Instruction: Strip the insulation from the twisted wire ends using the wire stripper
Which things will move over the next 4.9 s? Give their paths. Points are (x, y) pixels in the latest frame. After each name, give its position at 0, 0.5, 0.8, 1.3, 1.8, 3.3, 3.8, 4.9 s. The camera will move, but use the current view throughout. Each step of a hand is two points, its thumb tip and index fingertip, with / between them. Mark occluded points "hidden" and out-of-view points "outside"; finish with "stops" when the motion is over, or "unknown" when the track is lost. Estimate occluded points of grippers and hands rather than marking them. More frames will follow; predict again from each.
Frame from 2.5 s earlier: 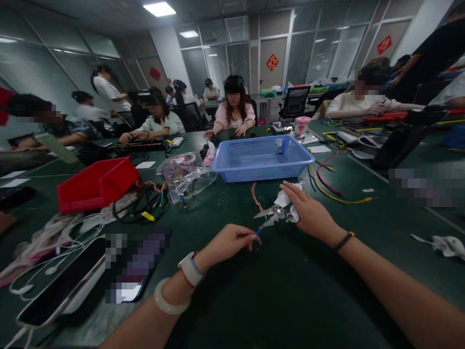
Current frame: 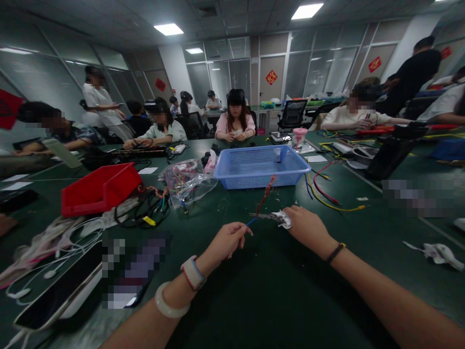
wire stripper with tissue-wrapped handles: (281, 218) (285, 223) (285, 230) (285, 234) (282, 232) (277, 216) (273, 216) (274, 222)
right hand: (286, 220)/(285, 219) (281, 230)/(290, 240) (280, 241)/(291, 251) (283, 246)/(290, 258) (288, 253)/(291, 258) (295, 220)/(278, 198) (291, 217)/(275, 199) (287, 218)/(275, 206)

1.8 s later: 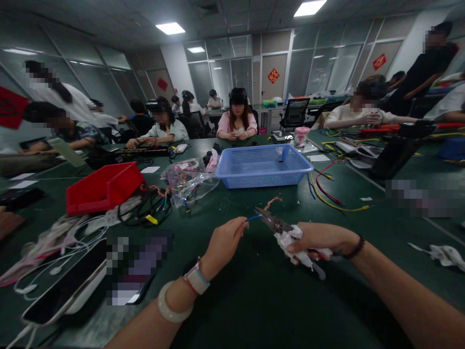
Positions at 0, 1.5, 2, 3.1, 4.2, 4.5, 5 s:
twisted copper wire with blue sleeve: (254, 218) (259, 223) (256, 225) (258, 226) (258, 227) (259, 227) (255, 233)
wire stripper with tissue-wrapped handles: (285, 232) (279, 216) (275, 216) (276, 221) (276, 220) (278, 222) (278, 224)
left hand: (245, 225)/(250, 230) (253, 228)/(259, 236) (252, 233)/(259, 232) (252, 234)/(260, 237) (253, 235)/(260, 239) stops
right hand: (290, 254)/(293, 258) (297, 220)/(281, 197) (293, 217)/(277, 199) (289, 218)/(278, 206) (288, 215)/(276, 207) (287, 216)/(278, 209) (285, 217)/(281, 214)

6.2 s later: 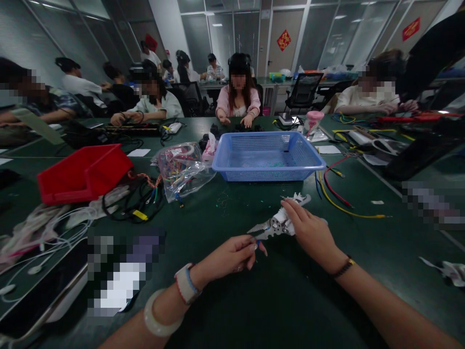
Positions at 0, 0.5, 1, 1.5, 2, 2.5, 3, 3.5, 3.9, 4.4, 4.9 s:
twisted copper wire with blue sleeve: (258, 243) (259, 242) (258, 240) (258, 237) (260, 238) (259, 236) stops
wire stripper with tissue-wrapped handles: (280, 224) (275, 223) (272, 222) (272, 225) (274, 228) (277, 225) (295, 199) (290, 171) (281, 177) (286, 172) (288, 184)
right hand: (298, 220)/(283, 204) (297, 227)/(280, 200) (291, 230)/(277, 205) (288, 229)/(275, 213) (286, 229)/(274, 216) (296, 228)/(277, 215) (300, 205)/(292, 201) (287, 168)/(279, 168) (281, 176)/(277, 176) (284, 173)/(281, 175) (287, 181)/(283, 181)

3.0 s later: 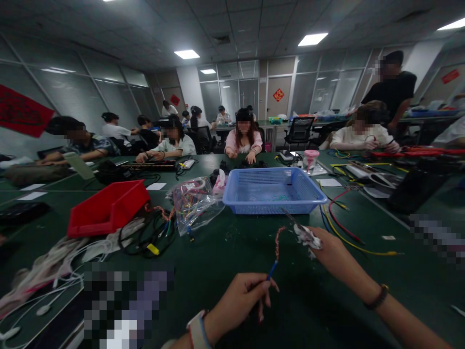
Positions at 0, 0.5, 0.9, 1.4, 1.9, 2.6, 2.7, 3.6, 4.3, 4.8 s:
twisted copper wire with blue sleeve: (272, 269) (270, 268) (272, 271) (273, 272) (272, 270) (264, 257) (265, 256) (251, 247) (249, 245) (252, 249)
wire stripper with tissue-wrapped handles: (302, 234) (295, 205) (287, 211) (291, 206) (294, 218) (300, 247) (302, 248) (318, 230) (308, 240) (305, 238)
left hand: (272, 283)/(278, 292) (270, 280)/(277, 289) (270, 285)/(280, 292) (270, 286)/(281, 293) (270, 283)/(278, 289) (262, 272)/(270, 275) (261, 271)/(269, 273) (251, 256)/(254, 264) (249, 256)/(253, 264) (253, 258)/(256, 267)
right hand: (309, 240)/(300, 236) (291, 202)/(284, 202) (287, 210)/(283, 210) (290, 207)/(287, 209) (293, 215)/(289, 215) (316, 255)/(299, 229) (316, 257)/(301, 230) (323, 246)/(323, 222) (310, 249)/(307, 227) (303, 248)/(297, 229)

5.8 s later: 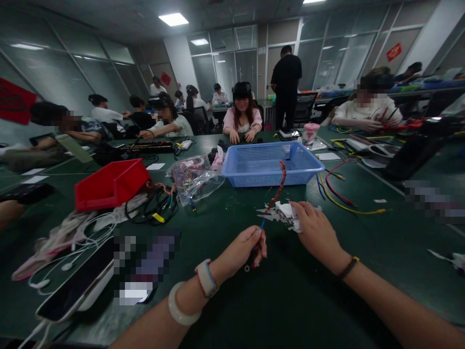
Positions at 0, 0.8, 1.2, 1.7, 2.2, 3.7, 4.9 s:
wire stripper with tissue-wrapped handles: (286, 215) (292, 228) (286, 242) (281, 240) (280, 242) (286, 228) (284, 226)
left hand: (264, 230)/(265, 240) (265, 234)/(268, 245) (265, 237)/(269, 250) (259, 227)/(264, 236) (255, 223)/(261, 231) (273, 254)/(262, 243) (276, 256)/(264, 246)
right hand: (304, 222)/(291, 204) (295, 232)/(293, 235) (290, 263)/(286, 268) (286, 254)/(270, 257) (286, 257)/(266, 252) (279, 242)/(267, 231) (277, 241)/(272, 241)

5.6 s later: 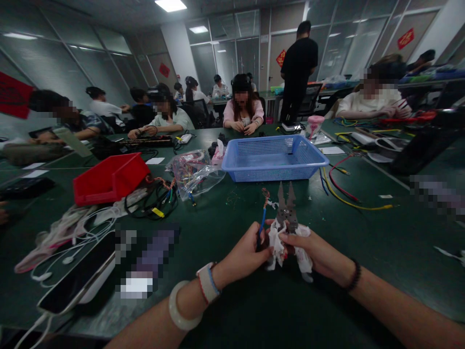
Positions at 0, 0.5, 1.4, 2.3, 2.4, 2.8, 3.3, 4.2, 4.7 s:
twisted copper wire with blue sleeve: (264, 219) (261, 217) (258, 213) (276, 224) stops
wire stripper with tissue-wrapped handles: (288, 222) (288, 219) (306, 213) (299, 213) (299, 214) (298, 214) (294, 218) (292, 220) (293, 222)
left hand: (278, 252)/(267, 241) (275, 250)/(262, 243) (264, 226)/(262, 232) (269, 233)/(273, 244) stops
right hand: (279, 236)/(269, 223) (277, 236)/(269, 228) (295, 217)/(294, 208) (314, 212)/(299, 194) (314, 213)/(299, 194) (313, 214)/(298, 195) (309, 219)/(292, 195) (306, 219)/(291, 203) (305, 217)/(294, 207)

